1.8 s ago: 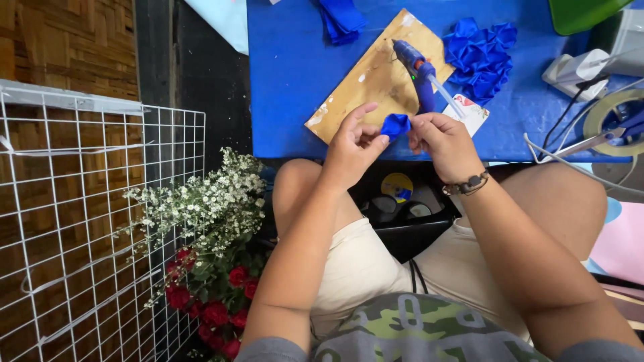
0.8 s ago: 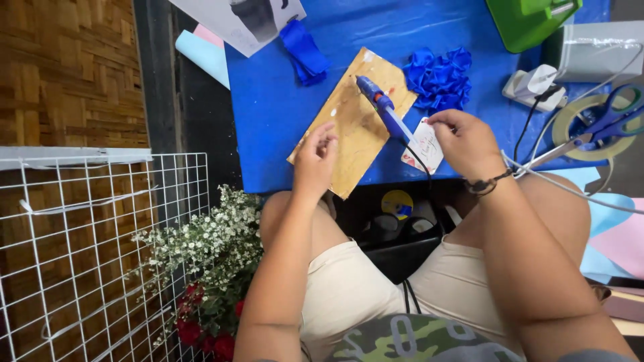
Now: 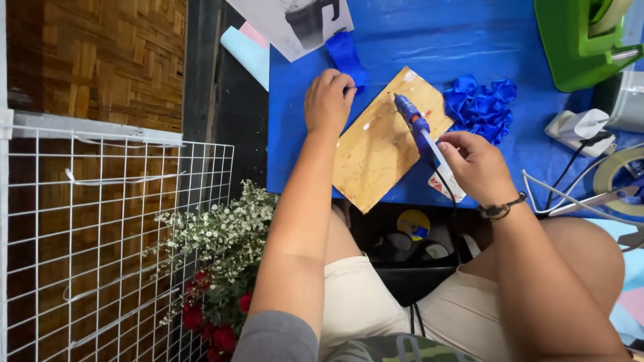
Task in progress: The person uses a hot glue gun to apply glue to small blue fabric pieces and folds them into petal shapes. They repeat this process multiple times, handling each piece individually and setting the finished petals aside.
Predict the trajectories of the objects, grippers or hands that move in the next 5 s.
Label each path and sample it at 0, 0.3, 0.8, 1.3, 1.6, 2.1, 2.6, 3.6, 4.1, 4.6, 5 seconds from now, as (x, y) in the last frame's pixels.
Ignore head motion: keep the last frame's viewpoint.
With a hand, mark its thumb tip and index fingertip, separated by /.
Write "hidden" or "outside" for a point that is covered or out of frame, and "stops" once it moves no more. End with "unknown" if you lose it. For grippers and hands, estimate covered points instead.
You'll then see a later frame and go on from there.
blue hot glue gun: (417, 124) (417, 121) (412, 128) (415, 150) (415, 152) (420, 147) (424, 151) (424, 169) (437, 158) (413, 109) (413, 108)
blue satin ribbon piece: (347, 60) (369, 126) (373, 157) (375, 157) (374, 157) (374, 157) (375, 157) (375, 157) (373, 158) (375, 161) (358, 180)
left hand: (354, 90)/(350, 86) (371, 151)/(369, 148) (376, 175)/(378, 156) (379, 175)/(378, 153) (379, 175)/(380, 152) (378, 174)/(380, 151) (379, 174)/(380, 151) (379, 174)/(381, 152) (376, 166)/(379, 143) (372, 145)/(368, 140) (361, 155)/(364, 148)
right hand: (443, 145)/(442, 137) (414, 157)/(435, 125) (417, 157)/(428, 134) (412, 173)/(424, 170) (408, 170)/(427, 170) (413, 166)/(429, 161) (416, 169)/(429, 159) (415, 183)/(429, 175) (430, 182)/(438, 186) (399, 128)/(415, 133) (423, 163)/(442, 125)

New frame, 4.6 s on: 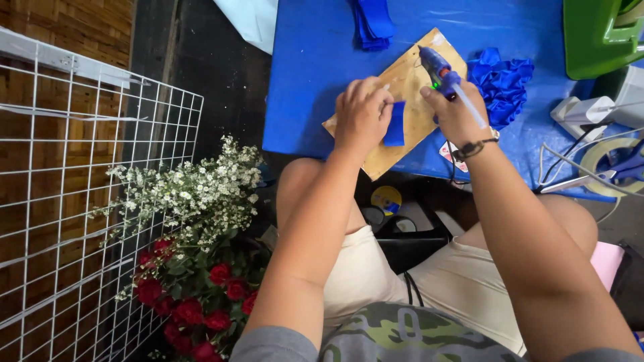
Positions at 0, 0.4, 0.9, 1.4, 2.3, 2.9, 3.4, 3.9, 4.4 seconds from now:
blue satin ribbon piece: (395, 124) (388, 139) (388, 141) (386, 135) (388, 137) (396, 135) (398, 134) (407, 133) (403, 117)
left hand: (389, 107)/(387, 101) (389, 113)/(393, 107) (396, 128)/(399, 112) (378, 133)/(386, 128) (374, 131)/(388, 129) (381, 135)/(398, 130) (381, 134)/(398, 130) (400, 128)/(400, 123) (394, 112)/(383, 90)
right hand: (423, 91)/(436, 99) (445, 131)/(474, 91) (410, 134)/(405, 127) (412, 136)/(410, 137) (412, 140)/(404, 136) (420, 145)/(410, 137) (426, 138)/(415, 131) (427, 142)/(417, 134) (414, 149)/(411, 136)

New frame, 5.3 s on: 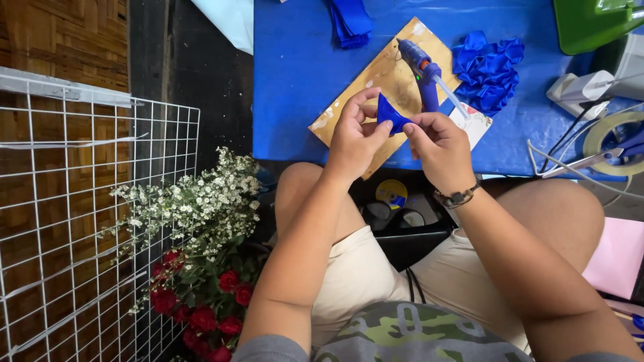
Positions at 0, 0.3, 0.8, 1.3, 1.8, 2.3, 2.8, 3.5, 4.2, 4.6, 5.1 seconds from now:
blue satin ribbon piece: (390, 115) (391, 117) (389, 117) (386, 108) (387, 113) (393, 115) (401, 119) (400, 129) (388, 128) (385, 126) (391, 130)
left hand: (388, 125)/(378, 90) (397, 130)/(380, 89) (390, 126)/(372, 86) (388, 122)/(360, 82) (391, 130)/(366, 83) (390, 128)/(367, 82) (393, 132)/(375, 81) (398, 146)/(383, 88) (391, 141)/(379, 96) (387, 138)/(373, 94) (394, 145)/(380, 99)
right hand: (409, 126)/(408, 124) (410, 123)/(411, 123) (404, 125)/(405, 126) (410, 124)/(409, 128) (405, 132)/(401, 125) (403, 129)/(406, 116) (405, 132)/(412, 130) (417, 117)/(414, 110) (414, 130)/(402, 131) (413, 134)/(394, 125) (411, 131)/(405, 125)

